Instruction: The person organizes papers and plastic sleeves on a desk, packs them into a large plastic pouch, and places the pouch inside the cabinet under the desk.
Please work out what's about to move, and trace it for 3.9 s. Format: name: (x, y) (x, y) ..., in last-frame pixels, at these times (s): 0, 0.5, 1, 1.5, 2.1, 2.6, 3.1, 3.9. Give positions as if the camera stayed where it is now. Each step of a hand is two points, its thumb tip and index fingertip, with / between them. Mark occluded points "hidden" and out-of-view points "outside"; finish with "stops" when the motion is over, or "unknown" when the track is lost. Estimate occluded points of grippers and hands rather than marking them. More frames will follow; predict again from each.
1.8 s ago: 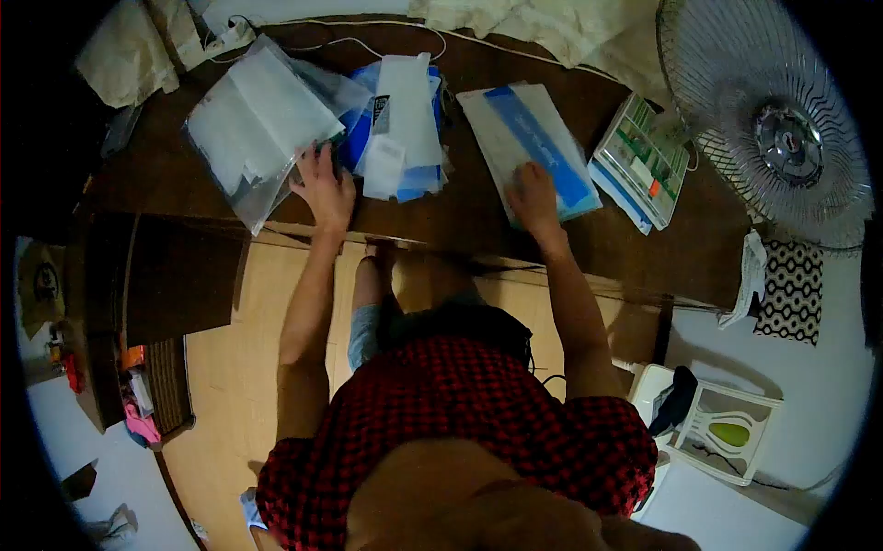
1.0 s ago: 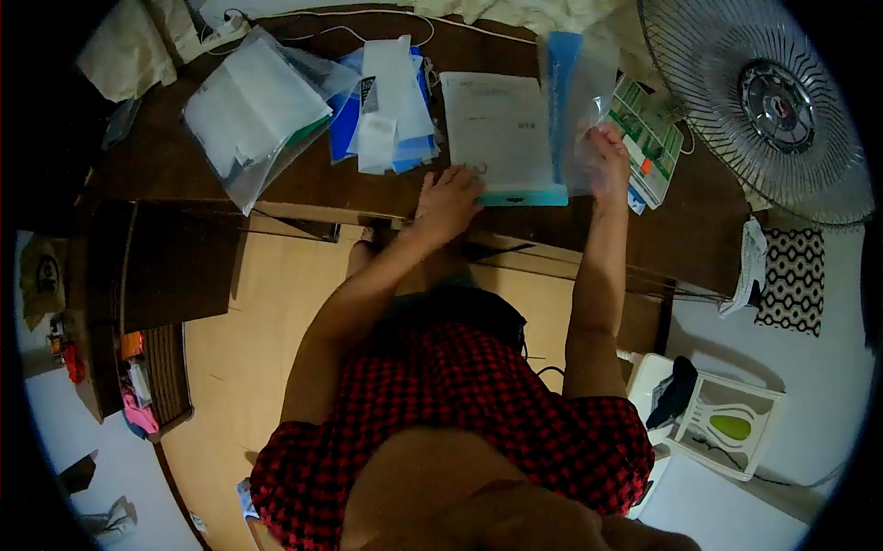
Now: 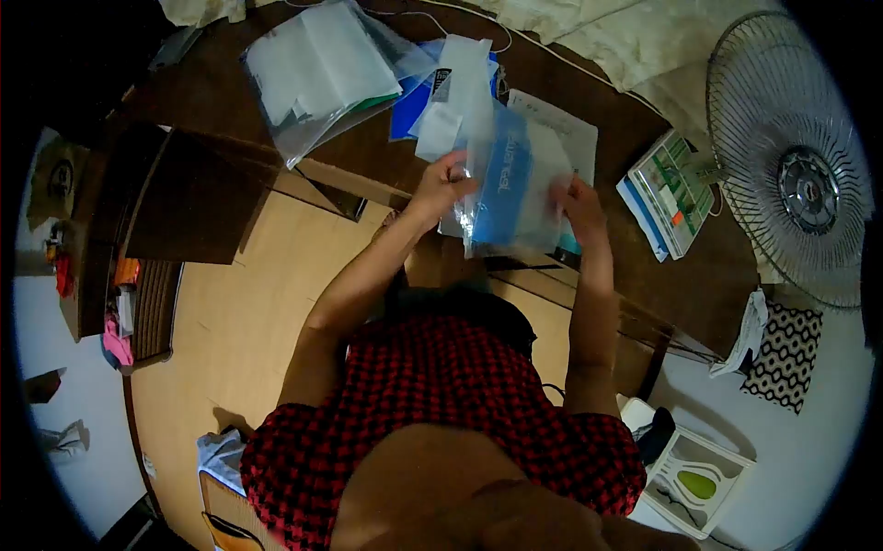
clear plastic bag with blue stripe: (513, 179) (516, 118) (546, 144) (577, 165) (603, 139) (564, 159) (553, 152) (551, 240)
stack of books with green cover: (668, 194) (668, 194) (668, 194) (668, 194) (668, 194) (679, 194) (693, 198) (704, 207)
left hand: (477, 183)/(478, 158) (518, 188)/(525, 156) (516, 170)/(519, 159) (533, 110)/(532, 103) (542, 195)/(567, 191) (514, 214)/(527, 211) (509, 195)/(523, 190) (545, 309)/(554, 303)
right hand: (553, 191)/(551, 183) (512, 162)/(508, 152) (564, 175)/(548, 162) (597, 194)/(610, 175) (615, 142)/(627, 134) (628, 174)/(631, 163) (650, 179)/(653, 167) (550, 195)/(550, 170)

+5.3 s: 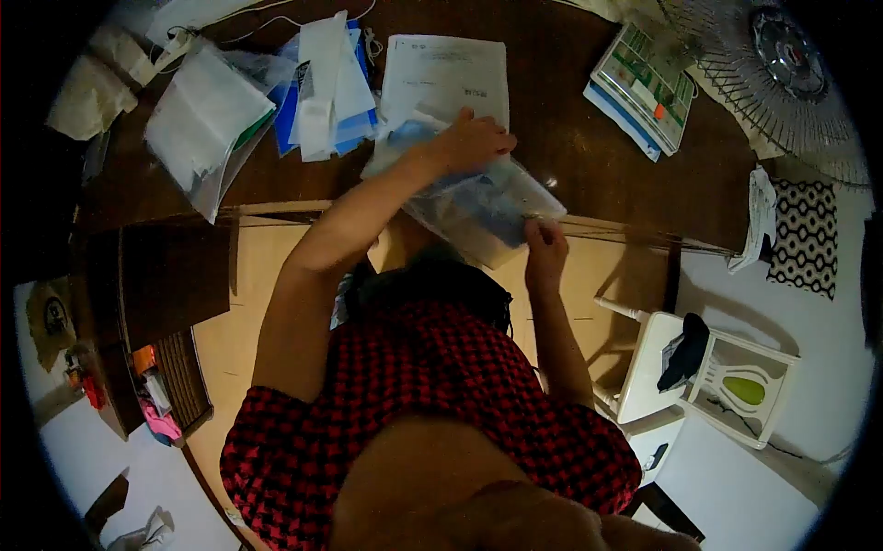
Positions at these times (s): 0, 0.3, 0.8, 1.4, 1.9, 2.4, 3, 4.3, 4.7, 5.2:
clear plastic bag with blue stripe: (466, 190) (493, 147) (505, 133) (506, 138) (474, 114) (368, 167) (284, 237) (205, 138) (171, 149) (172, 148)
large clear plastic pouch: (210, 124) (210, 124) (210, 124) (210, 124) (210, 124) (210, 124) (210, 124) (175, 145) (167, 144) (180, 132)
left hand: (503, 153)/(506, 147) (476, 60)/(477, 35) (426, 112)/(421, 103) (429, 130)/(409, 98) (387, 133)/(388, 117) (277, 176)/(274, 168) (270, 223)/(268, 208) (177, 177)/(170, 179) (190, 179)/(184, 179) (198, 175)/(194, 171)
right hand: (530, 223)/(531, 219) (580, 157)/(583, 155) (572, 156)/(574, 154) (587, 137)/(615, 112) (587, 97)/(622, 54) (492, 129)/(487, 126) (383, 246)/(351, 212) (219, 148)/(215, 136) (173, 151)/(171, 135) (257, 176)/(255, 168)

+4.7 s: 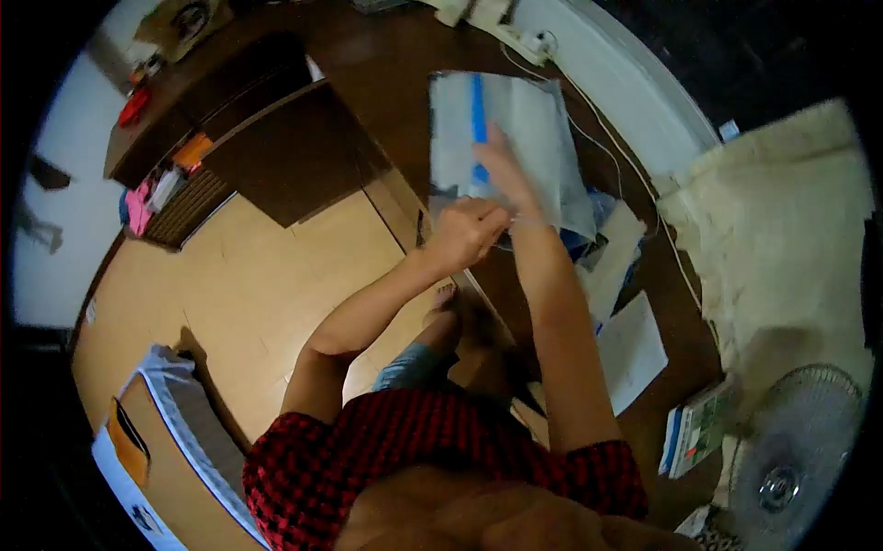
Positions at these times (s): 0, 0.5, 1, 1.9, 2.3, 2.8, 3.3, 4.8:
large clear plastic pouch: (502, 154) (516, 166) (508, 184) stops
white packet with teal edge: (625, 353) (625, 353) (603, 371) (606, 384) (636, 367) stops
frosted sleeve with black label and QR codes: (610, 259) (610, 259) (610, 259) (610, 259) (605, 269) (586, 311) (567, 312) (518, 333)
left hand: (498, 225)/(499, 221) (499, 226)/(500, 218) (558, 379)/(572, 363) (576, 380)/(587, 373) (578, 289)/(578, 266) (560, 340)/(566, 318) (522, 330)/(524, 317) (484, 349)/(485, 334)
right hand: (473, 142)/(479, 121) (528, 295)/(529, 283) (566, 424)/(597, 401) (629, 419)/(638, 407) (667, 401)/(687, 403) (596, 333)/(626, 315) (609, 341)/(632, 328) (550, 339)/(556, 328)

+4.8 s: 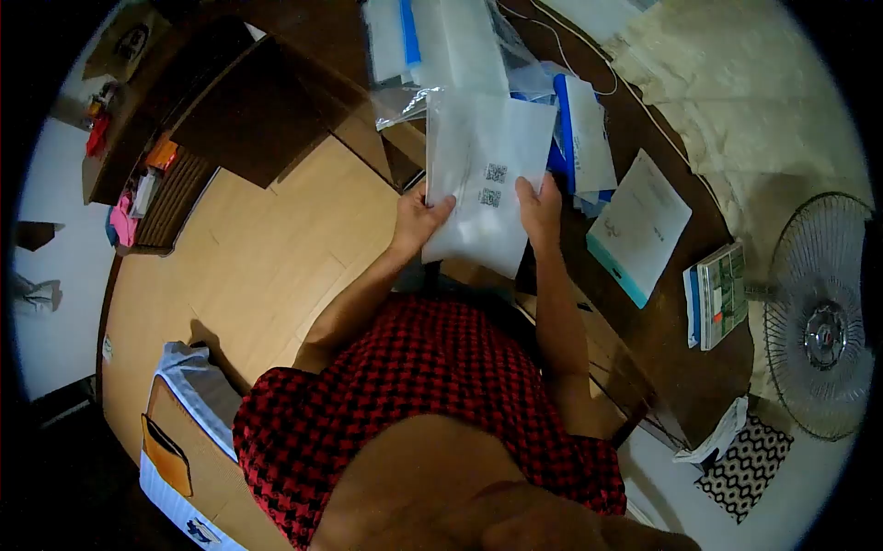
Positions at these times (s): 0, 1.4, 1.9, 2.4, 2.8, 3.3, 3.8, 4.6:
large clear plastic pouch: (441, 48) (441, 48) (441, 48) (441, 48) (441, 48) (441, 48) (441, 48) (422, 41)
frosted sleeve with black label and QR codes: (486, 179) (518, 203) (497, 182) (500, 183) (500, 188) (501, 193) (505, 203) (456, 87)
left hand: (454, 200)/(453, 189) (482, 232)/(483, 209) (465, 199)/(480, 196) (483, 208)/(492, 195) (476, 211)/(484, 207) (482, 222)/(485, 212) (452, 107)/(450, 92) (438, 82)/(434, 79)
right hand: (521, 181)/(527, 172) (566, 157)/(566, 147) (540, 154)/(535, 145) (532, 187)/(504, 189) (516, 191)/(519, 195) (500, 217)/(509, 212) (511, 240)/(519, 215) (465, 106)/(468, 86)

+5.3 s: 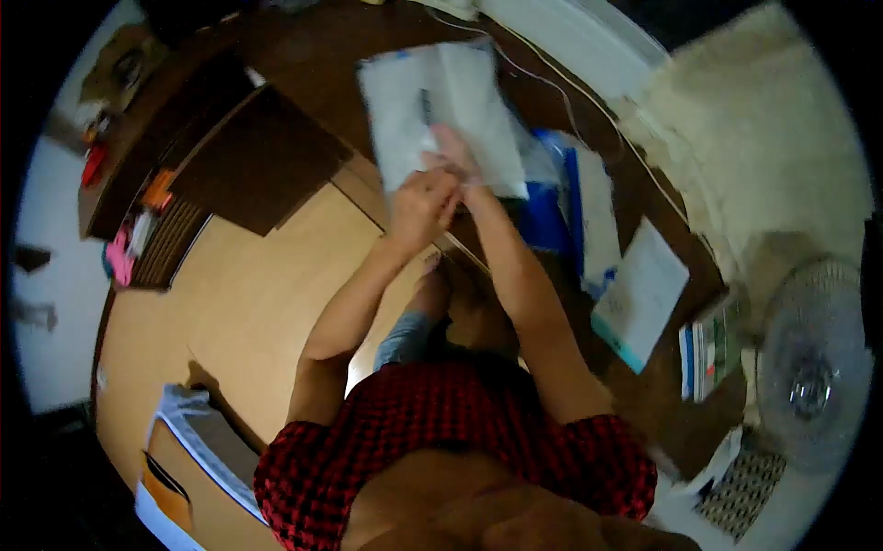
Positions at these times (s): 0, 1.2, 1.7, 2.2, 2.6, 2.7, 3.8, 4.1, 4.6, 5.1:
large clear plastic pouch: (439, 124) (453, 150) (453, 150) (453, 150) (453, 150) (453, 150) (452, 138) (455, 136) (452, 125) (450, 134)
glossy white sleeves with hang holes: (596, 220) (550, 231) (537, 262) (517, 282) (516, 289) (515, 285) (529, 320) (527, 321) (526, 277) (647, 293)
left hand: (455, 191)/(454, 185) (550, 256)/(555, 242) (517, 258)/(519, 240) (492, 258)/(503, 251) (487, 264)/(506, 255) (492, 266)/(498, 249) (495, 193)/(491, 190) (482, 136)/(489, 138) (485, 146)/(498, 147) (546, 257)/(544, 245)
right hand: (422, 143)/(430, 120) (564, 287)/(575, 272) (564, 297)/(563, 294) (527, 328)/(520, 317) (516, 331)/(510, 322) (517, 324)/(521, 324) (543, 338)/(542, 320) (539, 336)/(532, 317) (534, 290)/(532, 270) (627, 313)/(626, 303)

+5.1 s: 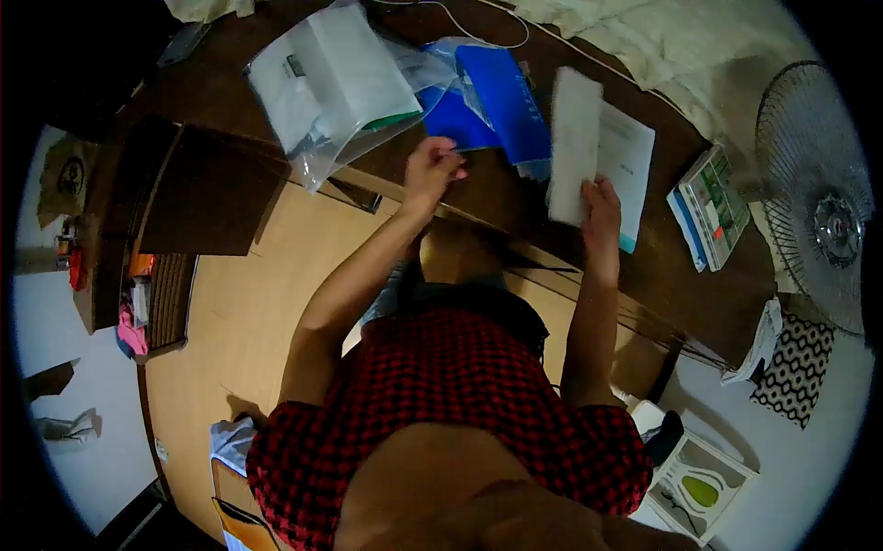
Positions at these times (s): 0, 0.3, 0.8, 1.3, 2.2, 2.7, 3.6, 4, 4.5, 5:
glossy white sleeves with hang holes: (574, 145) (608, 151) (623, 154) (629, 147) stops
bundle of blue plastic sleeves: (505, 106) (518, 103) (608, 135) (565, 199) (572, 212) (591, 232) stops
clear plastic sleeve: hidden hidden hidden hidden (541, 134) (576, 151) (531, 111) (513, 128) (534, 144) (519, 159)
clear plastic sleeve: hidden hidden hidden hidden hidden hidden (578, 222) (612, 200) (560, 172) (532, 171)
left hand: (458, 153)/(453, 143) (527, 129)/(497, 111) (566, 158)/(573, 136) (536, 223)/(543, 195) (484, 131)/(483, 131) (527, 158)/(527, 155) (487, 132)/(489, 132) (506, 142)/(522, 127) (512, 182)/(530, 155) (496, 178)/(515, 150)
right hand: (583, 185)/(579, 175) (613, 170)/(619, 166) (651, 162)/(659, 160) (608, 190)/(619, 177) (605, 235)/(603, 211) (584, 206)/(588, 192) (616, 245)/(603, 219) (631, 227)/(624, 197) (580, 185)/(585, 154) (540, 154)/(543, 148)

